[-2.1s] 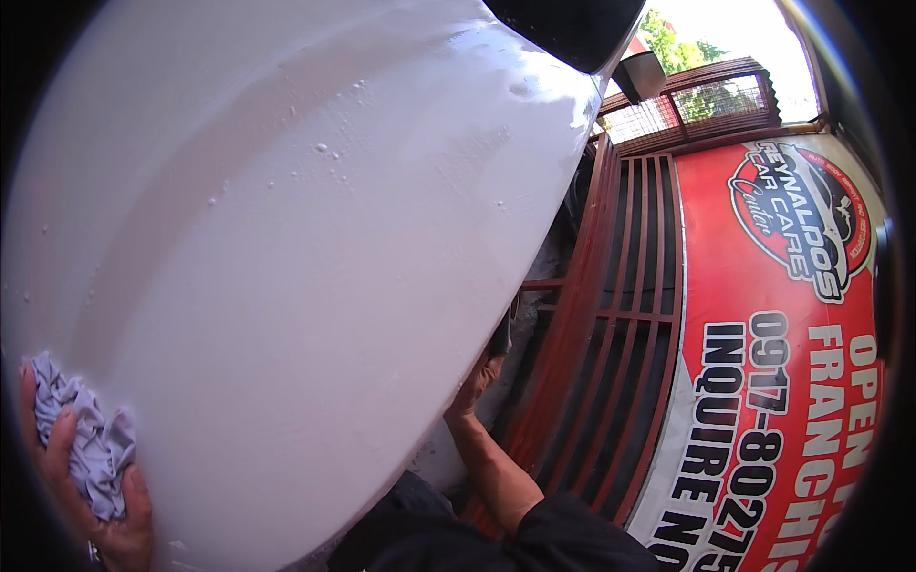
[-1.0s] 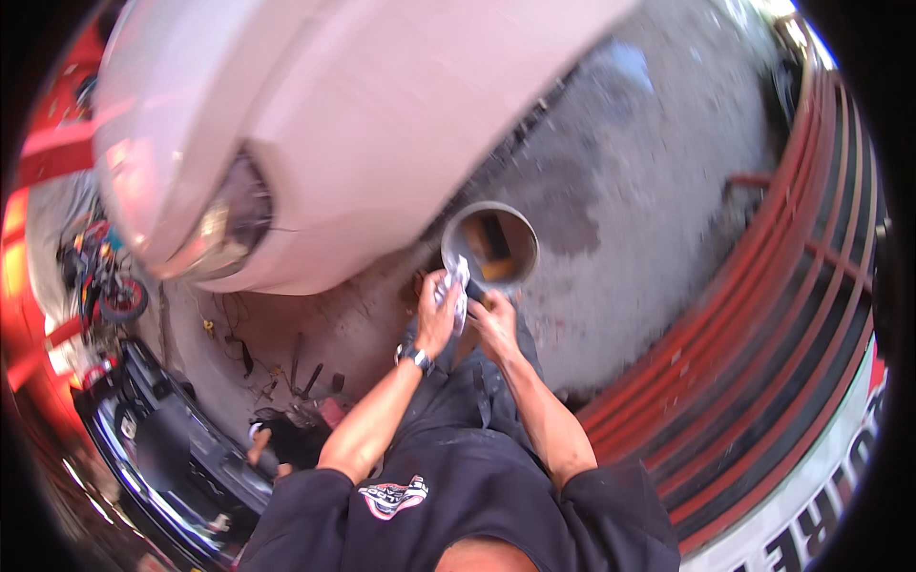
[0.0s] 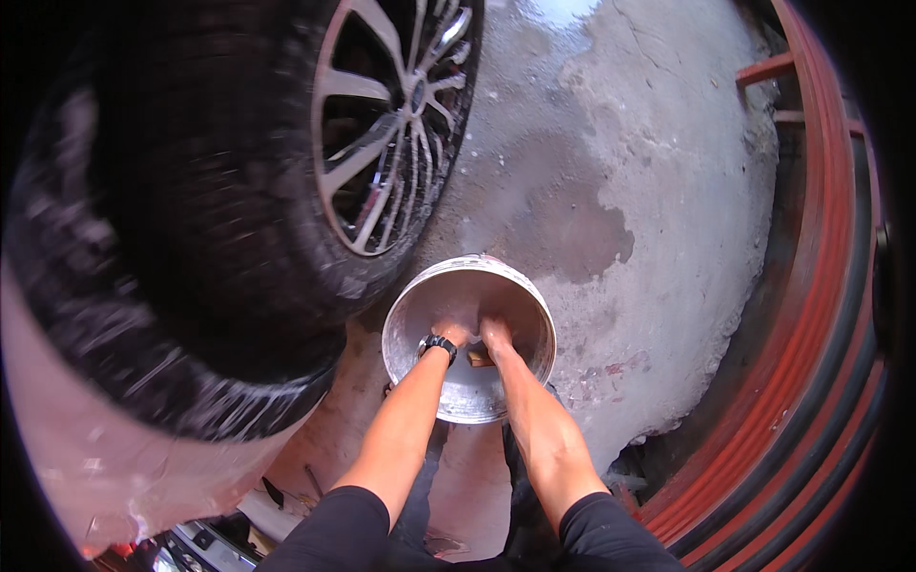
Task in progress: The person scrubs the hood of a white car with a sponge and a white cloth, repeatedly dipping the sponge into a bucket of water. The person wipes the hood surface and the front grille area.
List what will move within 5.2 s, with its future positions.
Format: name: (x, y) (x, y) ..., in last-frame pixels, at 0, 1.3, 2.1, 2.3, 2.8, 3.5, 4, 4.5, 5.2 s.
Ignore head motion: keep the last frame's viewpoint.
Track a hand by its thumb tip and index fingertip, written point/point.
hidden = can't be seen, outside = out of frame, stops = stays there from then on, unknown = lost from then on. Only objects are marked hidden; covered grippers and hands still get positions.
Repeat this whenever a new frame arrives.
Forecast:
white cloth: hidden hidden (120, 486) (119, 479) (125, 480) (115, 464) (126, 465) (121, 484) (125, 485)
dark sanding sponge: (481, 355) hidden hidden (58, 460) (59, 460) (49, 421) (55, 445) (49, 445) (54, 459)

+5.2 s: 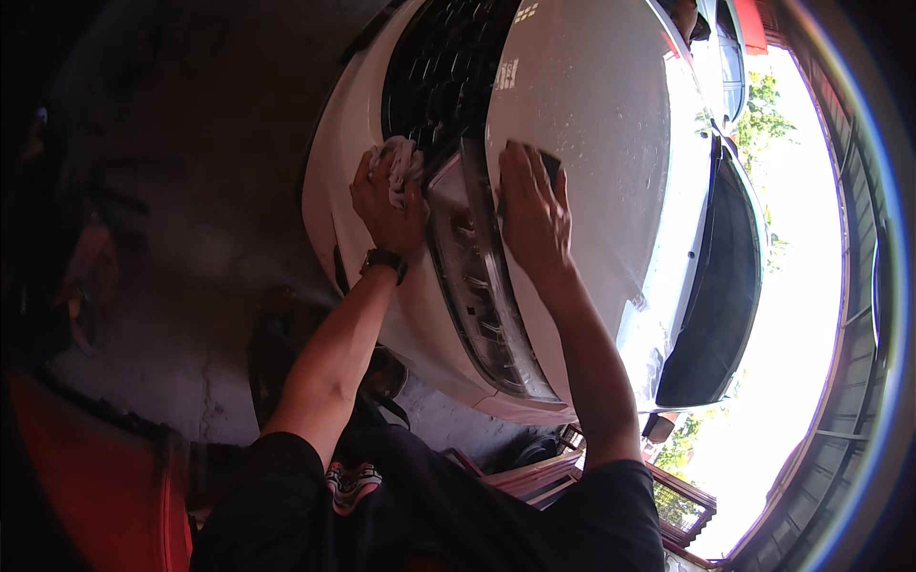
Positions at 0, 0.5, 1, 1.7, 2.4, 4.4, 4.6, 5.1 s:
white cloth: (398, 163) (405, 164) (400, 163) (384, 161) hidden outside outside outside
dark sanding sponge: (538, 172) (543, 110) (521, 134) (605, 320) (588, 342) (548, 117) (549, 106) (574, 60)
left hand: (412, 182)/(387, 153) (420, 186)/(395, 155) (413, 182)/(389, 154) (403, 177)/(383, 153) (140, 191)/(137, 208) outside outside outside
right hand: (505, 186)/(507, 154) (512, 122)/(509, 91) (494, 160)/(485, 126) (575, 315)/(605, 299) (587, 313)/(602, 328) (559, 109)/(564, 137) (562, 102)/(566, 127) (579, 59)/(588, 78)

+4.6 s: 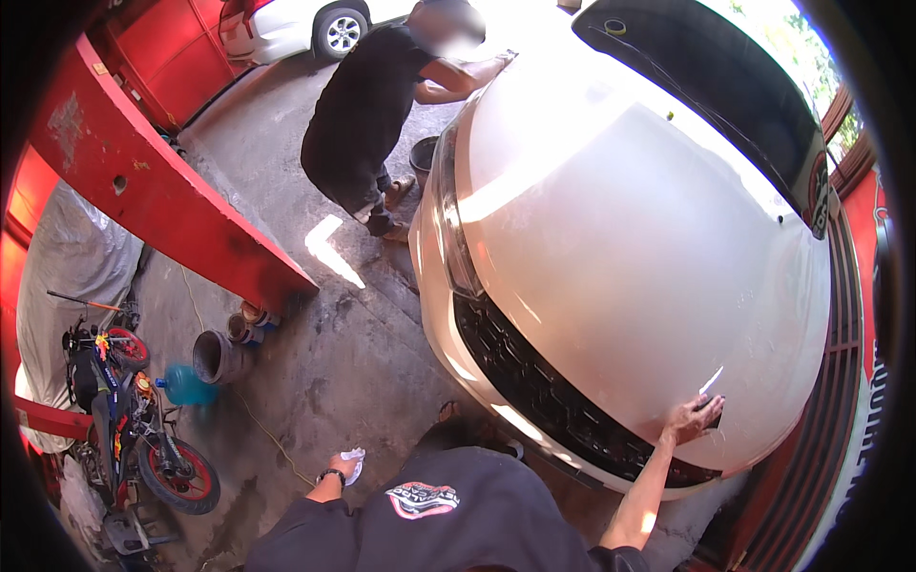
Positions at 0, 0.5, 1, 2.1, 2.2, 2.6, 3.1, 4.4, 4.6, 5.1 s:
white cloth: (352, 462) (350, 413) (368, 333) (369, 332) (370, 333) (376, 333) (374, 339) (379, 327) (379, 328) (377, 338)
dark sanding sponge: (708, 410) (696, 401) (675, 386) (678, 406) stops
left hand: (359, 457)/(350, 455) (358, 409)/(351, 405) (372, 331)/(368, 330) (375, 331)/(370, 333) (376, 333)/(370, 334) (382, 332)/(382, 334) (379, 338)/(375, 340) (385, 328)/(380, 329) (386, 329)/(381, 331) (380, 339)/(379, 339)
right hand: (706, 395)/(720, 395) (693, 393)/(707, 387) (668, 383)/(686, 376) (671, 408)/(690, 402) stops

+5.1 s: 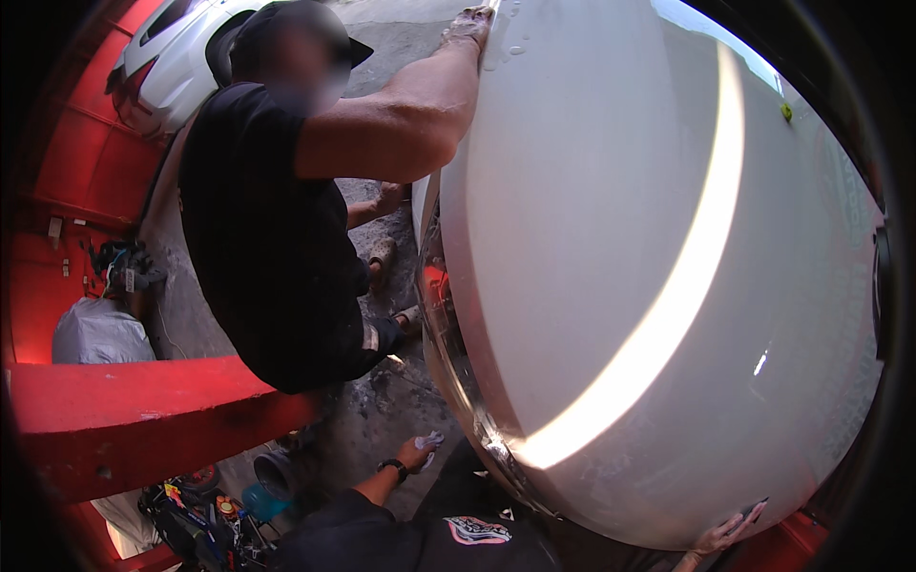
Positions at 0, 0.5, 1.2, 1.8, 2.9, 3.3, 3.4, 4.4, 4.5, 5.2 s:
white cloth: (428, 445) (424, 454) (433, 443) (426, 438) (795, 473) (794, 461) (796, 461) (794, 454) (793, 454) (795, 446)
dark sanding sponge: (751, 512) (751, 507) (752, 514) (752, 507) (797, 495) (786, 512) (788, 513) (788, 509) (767, 517) (743, 518)
left hand: (431, 448)/(430, 441) (432, 453)/(426, 448) (440, 447)/(432, 442) (430, 441)/(438, 435) (784, 477)/(804, 469) (785, 466)/(805, 453) (787, 465)/(807, 452) (787, 455)/(807, 448) (785, 456)/(806, 448) (785, 452)/(806, 439)
right hand: (743, 516)/(761, 504) (742, 518)/(760, 505) (740, 517)/(762, 505) (737, 506)/(760, 495) (790, 486)/(805, 475) (785, 507)/(799, 496) (784, 504)/(797, 495) (780, 507)/(791, 498) (756, 520)/(772, 510) (727, 524)/(747, 514)

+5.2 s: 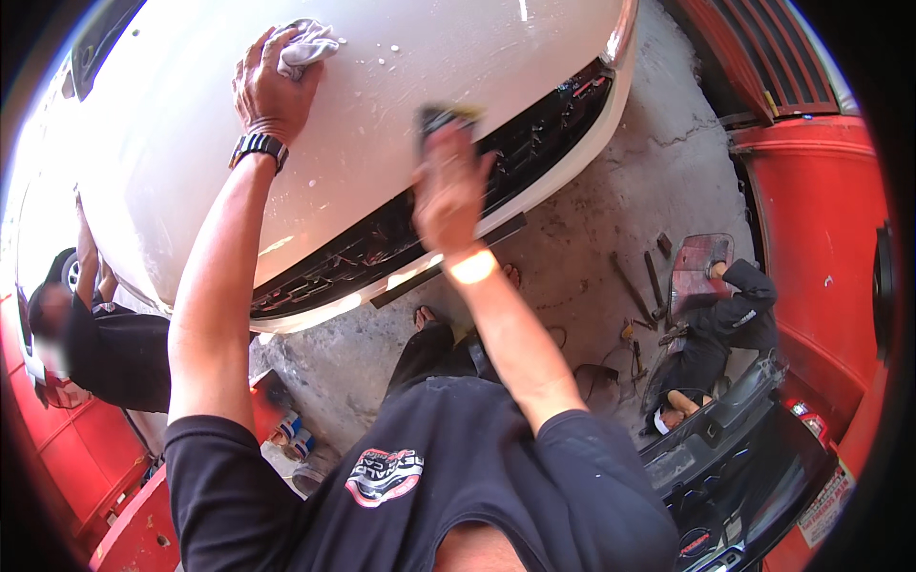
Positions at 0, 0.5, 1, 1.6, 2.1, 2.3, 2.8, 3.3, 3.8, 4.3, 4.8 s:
white cloth: (306, 46) (313, 42) (303, 43) (298, 47) (286, 57) (295, 51) (298, 51) (306, 49) (310, 45) (299, 43) (303, 41)
dark sanding sponge: (448, 132) (373, 177) (428, 132) (500, 93) (540, 66) (613, 17) (593, 24) (471, 112) (359, 181) (397, 172) (500, 111)
left hand: (318, 59)/(297, 29) (321, 53)/(300, 27) (315, 51)/(293, 25) (309, 55)/(291, 28) (292, 66)/(282, 38) (306, 58)/(296, 30) (302, 62)/(292, 31) (320, 45)/(299, 22) (319, 51)/(297, 26) (311, 55)/(290, 28) (320, 47)/(299, 22)
right hand: (427, 161)/(445, 123) (387, 197)/(382, 168) (416, 157)/(437, 121) (477, 107)/(500, 88) (528, 76)/(541, 58) (590, 28)/(596, 20) (563, 38)/(571, 23) (433, 155)/(442, 121) (370, 205)/(368, 171) (412, 195)/(406, 164) (481, 142)/(488, 114)

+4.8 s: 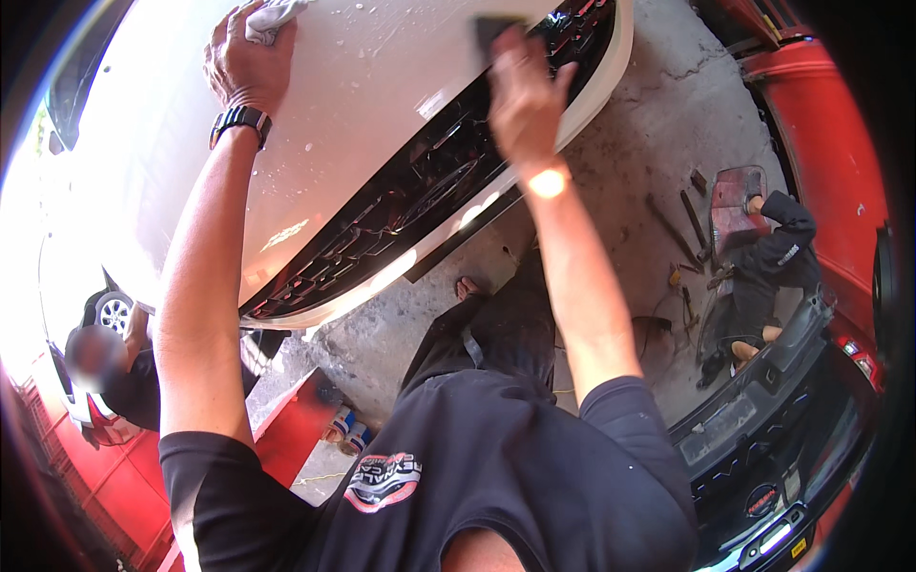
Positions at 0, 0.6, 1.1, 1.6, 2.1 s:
white cloth: (275, 17) (272, 22) (261, 39) (259, 42) (271, 33)
dark sanding sponge: (502, 40) outside outside outside outside
left hand: (294, 18)/(266, 0) (285, 26)/(261, 7) (274, 44)/(257, 17) (273, 52)/(249, 23) (284, 39)/(259, 21)
right hand: (489, 76)/(490, 46) (519, 17)/(531, 1) outside outside outside

